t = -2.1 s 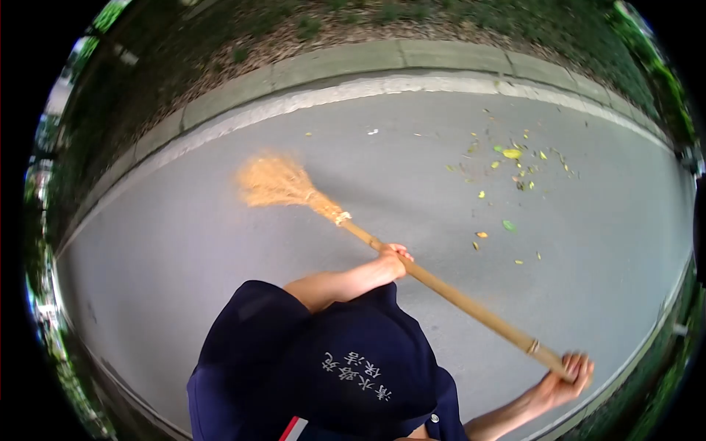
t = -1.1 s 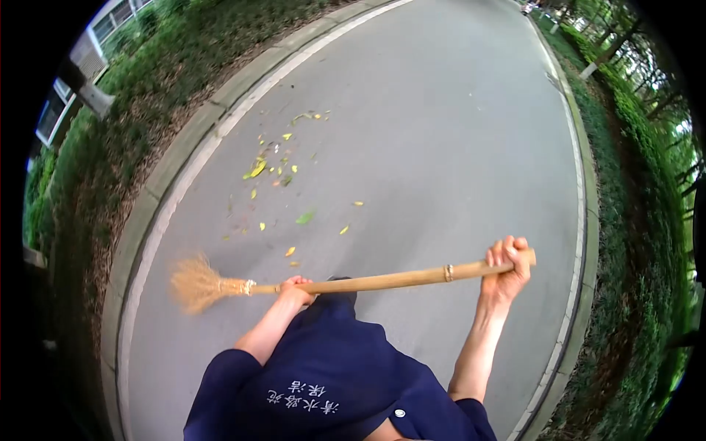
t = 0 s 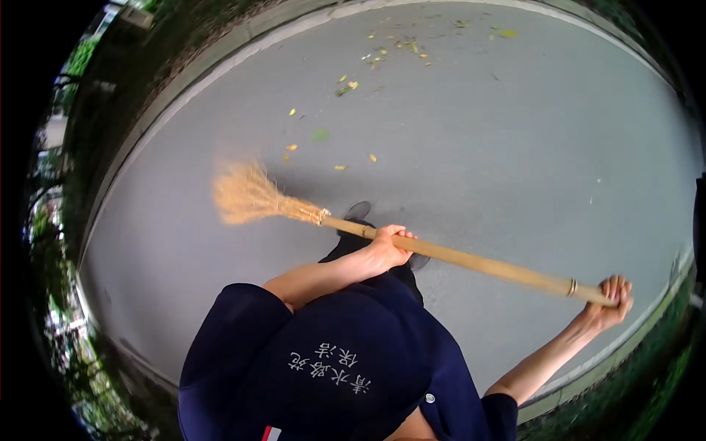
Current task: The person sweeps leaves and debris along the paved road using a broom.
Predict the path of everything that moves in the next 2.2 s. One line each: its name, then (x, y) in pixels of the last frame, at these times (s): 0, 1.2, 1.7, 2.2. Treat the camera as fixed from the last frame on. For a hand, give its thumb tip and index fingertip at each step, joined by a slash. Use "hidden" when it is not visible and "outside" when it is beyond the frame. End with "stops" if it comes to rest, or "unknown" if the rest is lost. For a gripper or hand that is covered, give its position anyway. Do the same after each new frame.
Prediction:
bamboo-handled straw broom: (408, 244) (503, 156) hidden hidden
left hand: (403, 229)/(399, 231) (545, 156)/(542, 160) unknown

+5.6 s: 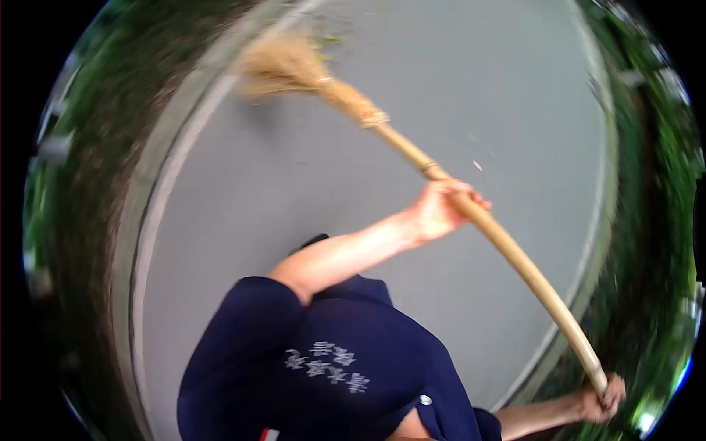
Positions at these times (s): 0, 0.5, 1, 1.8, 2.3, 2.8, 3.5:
bamboo-handled straw broom: (441, 176) (475, 157) (494, 145) (511, 59) (480, 28) outside (337, 23)
scattered leaves and debris: (323, 42) (345, 21) stops

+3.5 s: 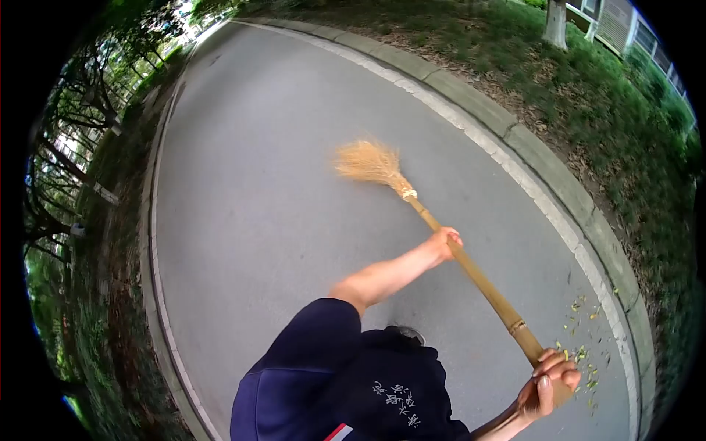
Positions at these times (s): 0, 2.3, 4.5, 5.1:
bamboo-handled straw broom: (452, 245) (591, 435) hidden outside
scattered leaves and debris: (581, 347) (581, 347) hidden outside
left hand: (462, 235)/(454, 237) outside unknown
right hand: (545, 382)/(556, 385) outside unknown

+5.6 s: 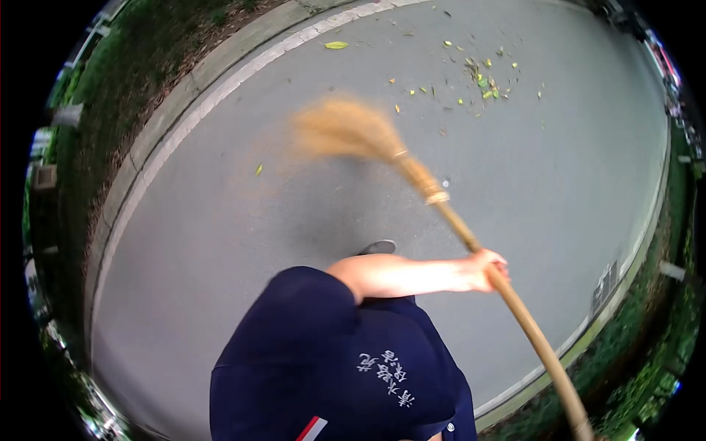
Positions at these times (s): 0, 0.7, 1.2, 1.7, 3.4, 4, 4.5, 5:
bamboo-handled straw broom: (406, 289) (599, 252) (640, 235) (578, 126) outside outside outside outside
scattered leaves and debris: (480, 80) (480, 80) (640, 135) (506, 47) stops

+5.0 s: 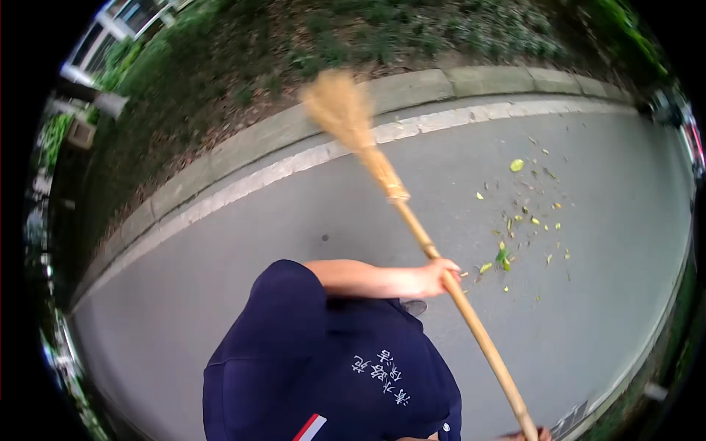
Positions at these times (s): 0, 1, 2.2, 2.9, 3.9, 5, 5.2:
bamboo-handled straw broom: (431, 252) (219, 212) (492, 369) (571, 387) (603, 384) (636, 343) (638, 358)
scattered leaves and debris: (518, 229) (518, 229) (518, 229) (611, 332) (632, 317) (661, 313) (644, 274)
left hand: (441, 259)/(436, 260) (237, 201)/(233, 207) (495, 328)/(490, 326) (564, 381)/(563, 384) (590, 369)/(591, 368) (647, 348)/(645, 349) (643, 356)/(643, 357)
right hand: (555, 418)/(560, 417) (241, 244)/(254, 239) outside unknown

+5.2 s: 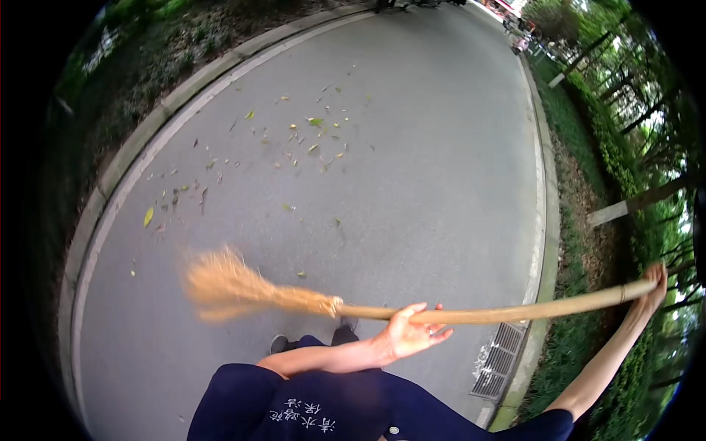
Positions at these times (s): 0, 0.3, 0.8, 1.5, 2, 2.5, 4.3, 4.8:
bamboo-handled straw broom: (425, 316) (498, 283) (470, 180) (184, 203) hidden hidden (173, 57) (188, 58)
scattered leaves and debris: (292, 141) (292, 141) (373, 103) (217, 76) (314, 102) (338, 111) stops
left hand: (426, 311)/(431, 311) (499, 279)/(506, 278) (469, 173)/(470, 175) (167, 235)/(168, 242) unknown
right hand: (665, 277)/(664, 275) (671, 255)/(671, 250) (629, 253)/(626, 255) (272, 130)/(268, 101) unknown

